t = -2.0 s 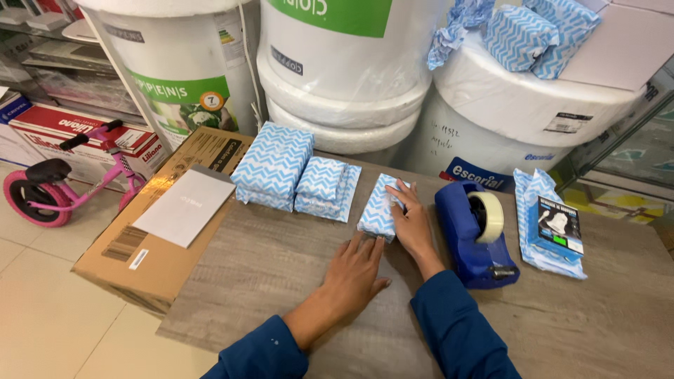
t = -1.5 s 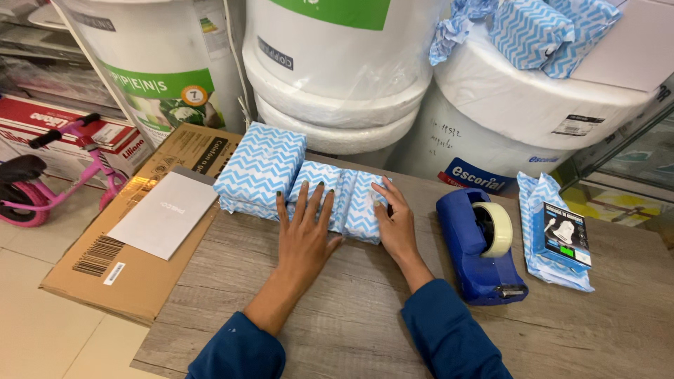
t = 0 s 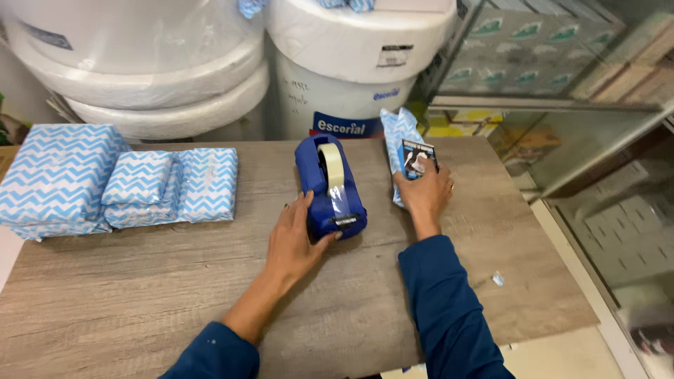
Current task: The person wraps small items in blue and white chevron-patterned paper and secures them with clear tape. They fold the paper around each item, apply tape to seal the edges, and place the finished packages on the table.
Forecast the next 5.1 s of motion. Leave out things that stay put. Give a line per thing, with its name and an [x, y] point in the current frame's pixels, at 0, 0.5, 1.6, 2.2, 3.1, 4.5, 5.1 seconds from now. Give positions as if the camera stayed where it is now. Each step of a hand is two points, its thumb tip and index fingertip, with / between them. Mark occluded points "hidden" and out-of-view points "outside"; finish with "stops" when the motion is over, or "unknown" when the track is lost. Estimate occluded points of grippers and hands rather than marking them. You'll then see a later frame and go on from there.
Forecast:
blue tape dispenser: [330, 186] [320, 190] [361, 185] stops
black and blue charger box: [419, 161] [381, 203] [290, 282] [295, 270] [284, 313] [249, 334] [254, 300]
blue chevron wrapping paper sheet: [400, 147] [346, 175] [247, 300] [257, 295] [238, 296] [261, 293] [279, 319]
left hand: [335, 239]/[310, 192] [337, 250]/[312, 195] [301, 369]/[312, 353] [205, 315]/[215, 304] [256, 358]/[233, 310] outside/[198, 358] [187, 325]/[195, 337]
right hand: [397, 175]/[420, 159] [354, 241]/[385, 194] [375, 223]/[392, 204] [314, 297]/[320, 228] [331, 333]/[320, 258] [359, 290]/[296, 275] [318, 304]/[315, 310]

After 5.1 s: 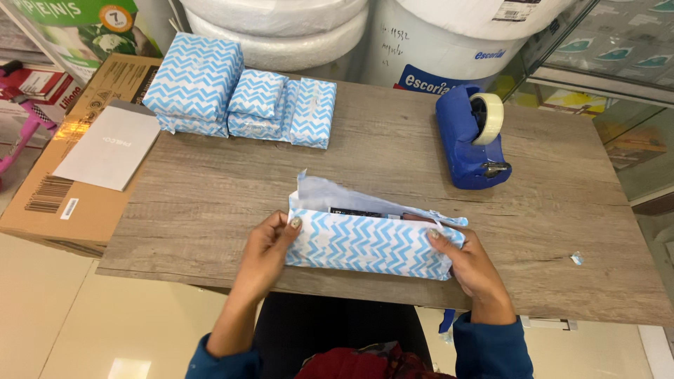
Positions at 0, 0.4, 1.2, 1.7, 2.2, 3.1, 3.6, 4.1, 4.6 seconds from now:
blue chevron wrapping paper sheet: [371, 238] [373, 232] [378, 228] [368, 226] [373, 225] [365, 230] [375, 228] stops
left hand: [297, 222]/[301, 234] [302, 212]/[297, 226] [352, 218]/[347, 207] [355, 214]/[349, 206] [355, 276]/[359, 218] [309, 248]/[306, 236] [312, 198]/[292, 203] [269, 194]/[273, 179] [299, 216]/[292, 193]
right hand: [418, 228]/[412, 234] [426, 222]/[420, 227] [422, 222]/[425, 204] [381, 277]/[382, 222] [383, 238]/[391, 196] [384, 262]/[380, 253] [390, 258]/[386, 252] stops

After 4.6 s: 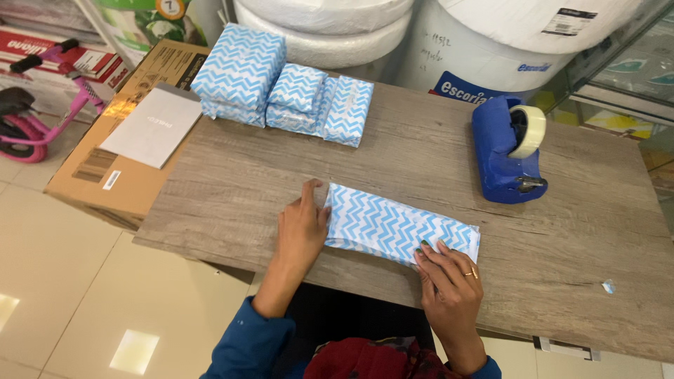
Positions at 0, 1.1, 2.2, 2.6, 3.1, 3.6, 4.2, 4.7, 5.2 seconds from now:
left hand: [326, 210]/[321, 186] [332, 238]/[335, 231] [342, 212]/[329, 186] [336, 224]/[340, 207] [348, 201]/[344, 180] [414, 248]/[426, 219] [405, 238]/[416, 218] [402, 237]/[415, 218] [404, 238]/[421, 224]
right hand: [418, 261]/[415, 253] [428, 260]/[426, 252] [429, 261]/[426, 251] [430, 259]/[428, 251] [433, 261]/[427, 255] [502, 284]/[503, 268] [463, 267]/[464, 236] [449, 270]/[452, 255] [454, 278]/[465, 277]

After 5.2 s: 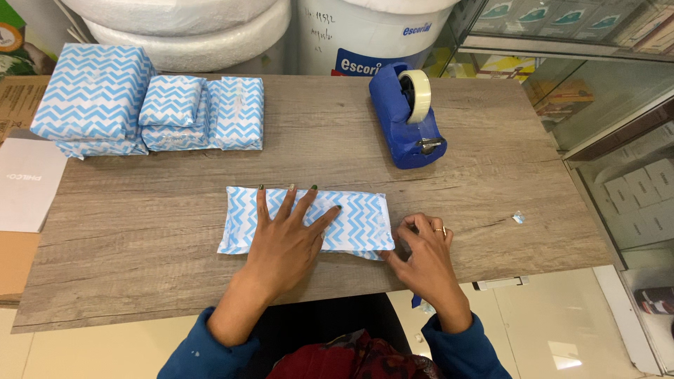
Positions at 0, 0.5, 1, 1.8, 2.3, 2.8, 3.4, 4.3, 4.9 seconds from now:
blue chevron wrapping paper sheet: [307, 221] [310, 224] [307, 223] [311, 224] [305, 217] [306, 211] [317, 206] stops
left hand: [320, 231]/[337, 210] [332, 231]/[340, 211] [367, 230]/[370, 222] [368, 244]/[369, 239] [369, 239]/[366, 228] [290, 243]/[292, 206] [312, 232]/[270, 171] [413, 151]/[411, 139] [412, 151]/[411, 139]
right hand: [384, 251]/[394, 247] [388, 248]/[382, 232] [394, 236]/[385, 209] [384, 203]/[389, 209] [362, 250]/[350, 202] [350, 230]/[342, 191] [418, 197]/[430, 164] [447, 145]/[445, 157] [432, 146]/[428, 162]

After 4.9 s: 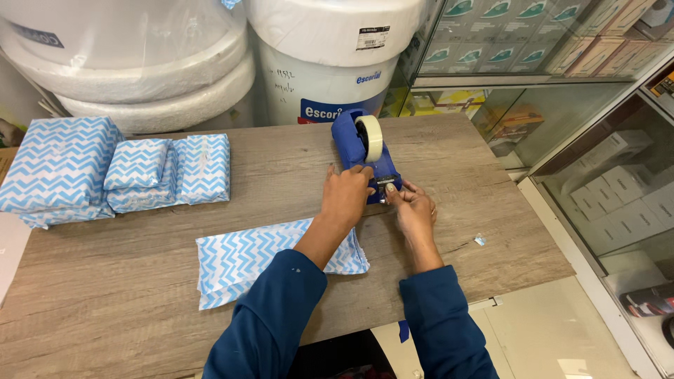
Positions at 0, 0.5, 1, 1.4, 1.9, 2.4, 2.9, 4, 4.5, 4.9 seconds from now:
strip of clear tape: [384, 188] [383, 188] [359, 219] [321, 232] [316, 261] [343, 273] [309, 269] [260, 288] stops
left hand: [370, 191]/[367, 180] [366, 193]/[367, 179] [357, 222]/[355, 214] [315, 233]/[320, 235] [295, 259]/[312, 262] [275, 292]/[266, 269] [249, 295]/[253, 291] [242, 304]/[238, 306] [239, 301]/[242, 292] [242, 299]/[245, 288]
right hand: [386, 185]/[386, 200] [384, 185]/[384, 198] [363, 216]/[361, 233] [359, 249]/[358, 239] [328, 254]/[328, 258] [340, 277]/[341, 269] [312, 270]/[321, 250] [277, 281]/[278, 277] stops

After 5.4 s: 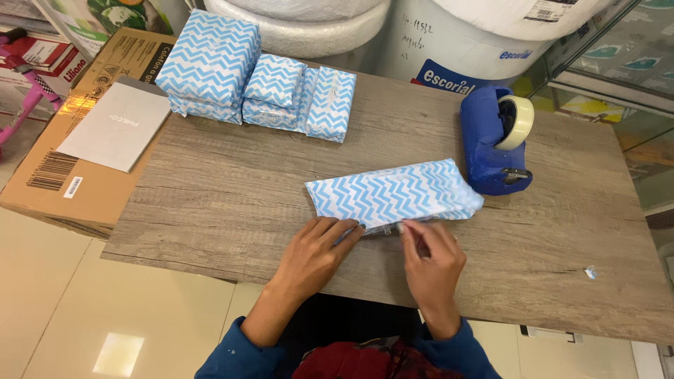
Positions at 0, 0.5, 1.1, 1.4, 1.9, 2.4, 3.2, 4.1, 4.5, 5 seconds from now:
blue chevron wrapping paper sheet: [393, 195] [390, 193] [392, 191] [393, 192] [394, 193] [383, 193] [372, 194] stops
left hand: [342, 235]/[360, 228] [352, 239]/[358, 235] [362, 224]/[363, 227] [363, 225]/[360, 227] [369, 215]/[368, 221] [366, 217]/[363, 214] [404, 224]/[412, 176] [402, 217]/[409, 182] [407, 221]/[410, 184] [410, 217]/[412, 180]
right hand: [402, 227]/[402, 221] [368, 229]/[372, 227] [383, 222]/[379, 219] [381, 219]/[384, 221] [388, 219]/[393, 219] [420, 217]/[420, 211] [441, 213]/[440, 211] [447, 213]/[448, 222] [436, 219]/[447, 214] [450, 223]/[443, 210]

